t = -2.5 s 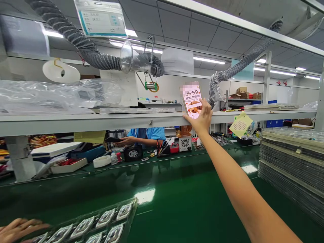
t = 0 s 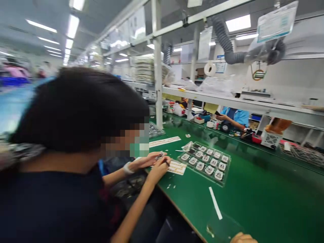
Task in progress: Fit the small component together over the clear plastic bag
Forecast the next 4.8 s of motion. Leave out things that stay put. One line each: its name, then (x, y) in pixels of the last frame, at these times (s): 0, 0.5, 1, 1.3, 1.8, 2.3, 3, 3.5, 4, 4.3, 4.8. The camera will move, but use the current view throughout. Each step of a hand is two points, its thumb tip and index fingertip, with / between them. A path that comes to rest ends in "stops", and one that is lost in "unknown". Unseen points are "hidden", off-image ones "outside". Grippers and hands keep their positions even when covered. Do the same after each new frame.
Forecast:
small component with white tab: hidden hidden (255, 238) outside outside outside outside outside outside outside outside
left hand: (171, 152)/(179, 158) (162, 148)/(171, 155) (252, 233)/(253, 236) (250, 236)/outside outside/(252, 242) outside outside outside (246, 232)/(250, 235) (253, 242)/(250, 241) outside

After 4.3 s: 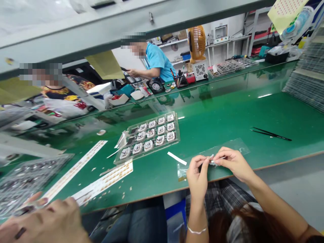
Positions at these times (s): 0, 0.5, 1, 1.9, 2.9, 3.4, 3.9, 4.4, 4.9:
left hand: (207, 158)/(207, 158) (212, 162)/(213, 160) (209, 161)/(208, 161) (213, 160)/(215, 156) (212, 162)/(212, 160) (209, 160)/(210, 159) (210, 159)/(212, 157) (211, 161)/(213, 164) (214, 166)/(218, 170)
right hand: (213, 162)/(214, 161) (213, 160)/(216, 160) (214, 161)/(215, 160) (219, 160)/(221, 154) (216, 157)/(217, 156) (213, 158)/(212, 160) (214, 158)/(214, 163) stops

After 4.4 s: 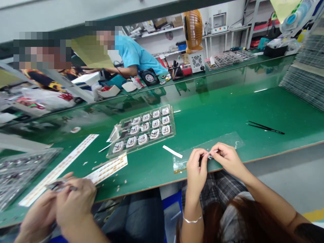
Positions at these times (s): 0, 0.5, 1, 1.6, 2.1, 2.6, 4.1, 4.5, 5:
left hand: (206, 154)/(209, 157) (209, 159)/(213, 162) (208, 157)/(208, 156) (210, 157)/(209, 157) (213, 157)/(212, 156) (215, 155)/(215, 151) (209, 158)/(208, 158) (209, 159)/(208, 158) (213, 157)/(213, 155)
right hand: (211, 152)/(210, 156) (210, 153)/(210, 156) (211, 154)/(208, 153) (211, 156)/(214, 156) (215, 163)/(217, 161) (218, 157)/(219, 152) (211, 157)/(207, 156) (211, 158)/(206, 158) (215, 155)/(213, 159)

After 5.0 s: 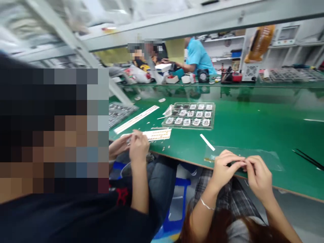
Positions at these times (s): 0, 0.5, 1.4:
white paper strip: (208, 142) (208, 142) (202, 163)
left hand: (247, 163)/(246, 161) (234, 157)/(235, 160) (193, 166)/(196, 166)
right hand: (248, 163)/(244, 165) (242, 161)/(239, 157) (239, 162)/(237, 165)

